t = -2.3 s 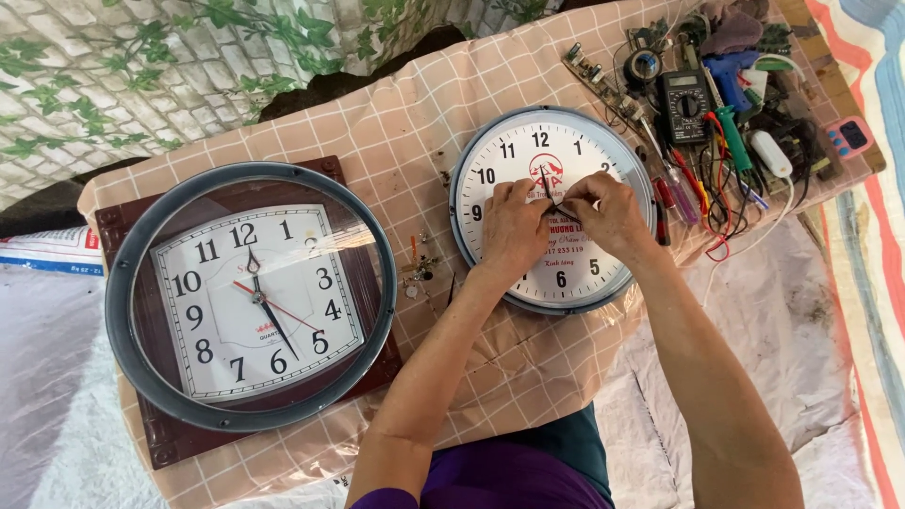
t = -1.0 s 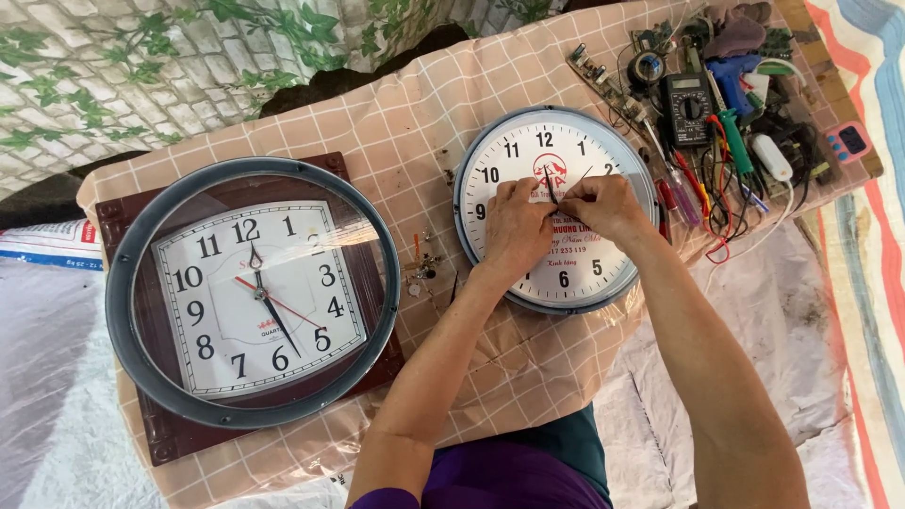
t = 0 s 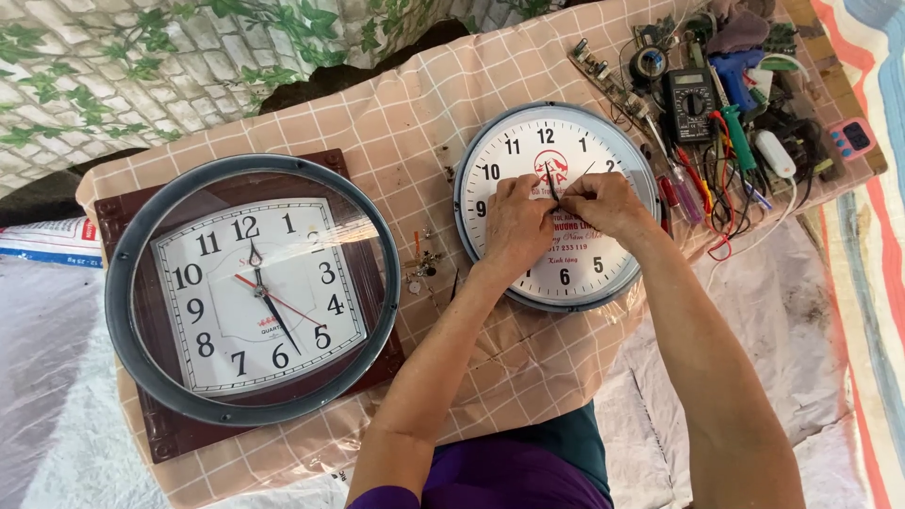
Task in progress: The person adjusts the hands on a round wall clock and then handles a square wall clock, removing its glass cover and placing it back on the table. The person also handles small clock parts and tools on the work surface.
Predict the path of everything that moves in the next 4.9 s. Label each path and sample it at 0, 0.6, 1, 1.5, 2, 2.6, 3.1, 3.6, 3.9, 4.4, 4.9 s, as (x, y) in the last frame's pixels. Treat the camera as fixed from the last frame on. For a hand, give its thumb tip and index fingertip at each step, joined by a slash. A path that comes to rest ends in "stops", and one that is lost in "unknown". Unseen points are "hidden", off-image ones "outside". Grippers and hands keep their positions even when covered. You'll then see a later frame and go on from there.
thin clock second hand: (577, 181) (577, 181) (575, 180) (573, 179) (555, 182) (565, 177) (564, 175) (562, 174) (561, 174) (558, 174) (539, 174)
long black clock minute hand: hidden hidden (589, 223) (585, 221) hidden hidden hidden hidden hidden hidden (565, 215)

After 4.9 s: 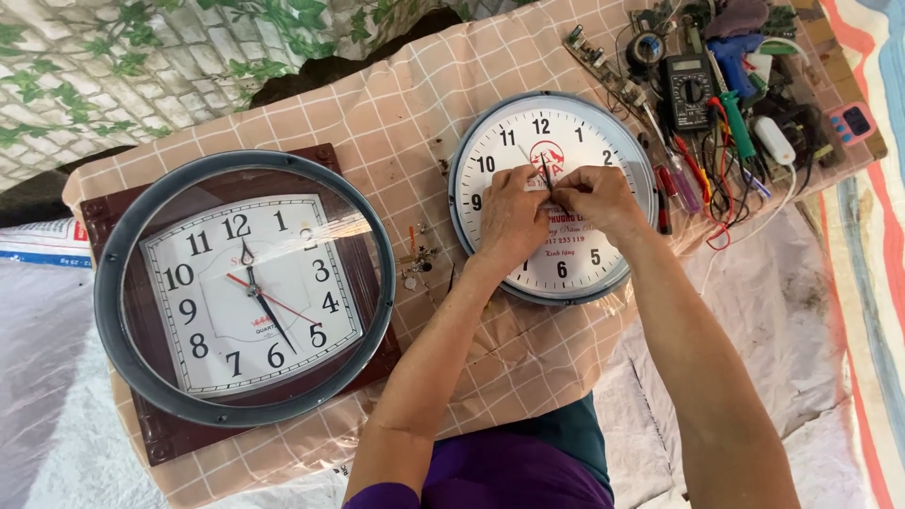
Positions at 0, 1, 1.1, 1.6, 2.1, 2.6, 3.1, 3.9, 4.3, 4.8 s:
thin clock second hand: (534, 167) (564, 168) (564, 168) (564, 168) (574, 179) stops
long black clock minute hand: (561, 208) hidden hidden (573, 212) (571, 210) (581, 217) stops
left hand: (542, 213)/(547, 201) (539, 214)/(551, 195) (539, 214)/(551, 197) (550, 213)/(553, 195) (544, 210)/(550, 192) (551, 208)/(554, 182) (516, 274)/(520, 250) (480, 331)/(455, 291) stops
right hand: (554, 196)/(555, 191) (559, 226)/(554, 222) (557, 228)/(551, 225) (566, 247)/(560, 242) (568, 243)/(559, 242) (539, 319)/(532, 319) (493, 329)/(492, 310) (449, 250)/(442, 251) (454, 265)/(451, 271) (449, 270)/(445, 273)

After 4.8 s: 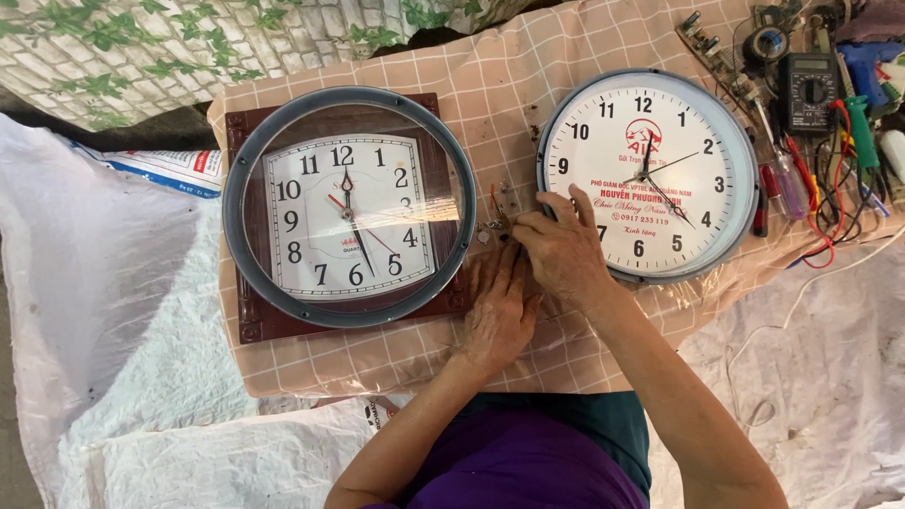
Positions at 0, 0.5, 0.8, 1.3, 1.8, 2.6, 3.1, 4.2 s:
short slim dark clock hand: hidden hidden hidden hidden (572, 306) (600, 341) (606, 346) (556, 335)
left hand: (542, 294)/(526, 256) (542, 293)/(526, 255) (537, 294)/(522, 257) (540, 289)/(536, 258) (567, 301)/(568, 295) (604, 342)/(598, 324) (598, 345)/(601, 349) (520, 304)/(543, 279)
right hand: (525, 233)/(520, 236) (527, 200)/(523, 209) (525, 195)/(518, 201) (545, 231)/(540, 231) (579, 299)/(578, 304) (607, 344)/(604, 331) (617, 354)/(611, 342) (559, 334)/(558, 326)

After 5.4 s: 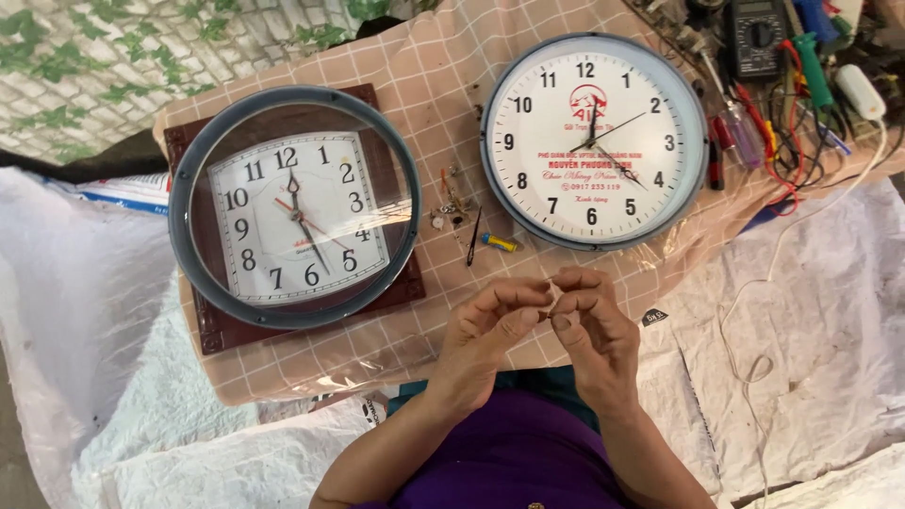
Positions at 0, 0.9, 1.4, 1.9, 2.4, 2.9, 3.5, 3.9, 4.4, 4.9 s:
short slim dark clock hand: (547, 314) (583, 343) (598, 335) (620, 309) (620, 299) (695, 283) (603, 139) (591, 137) hidden hidden
left hand: (537, 311)/(545, 290) (590, 331)/(579, 337) (603, 329)/(595, 332) (587, 309)/(586, 306) (568, 274)/(568, 270) (553, 195)/(548, 174) (570, 156)/(579, 139) (571, 162)/(577, 140) stops
right hand: (558, 315)/(554, 319) (586, 337)/(583, 325) (600, 333)/(593, 321) (622, 313)/(613, 306) (623, 298)/(612, 302) (625, 265)/(614, 264) (606, 136)/(604, 137) (595, 136)/(593, 135) stops

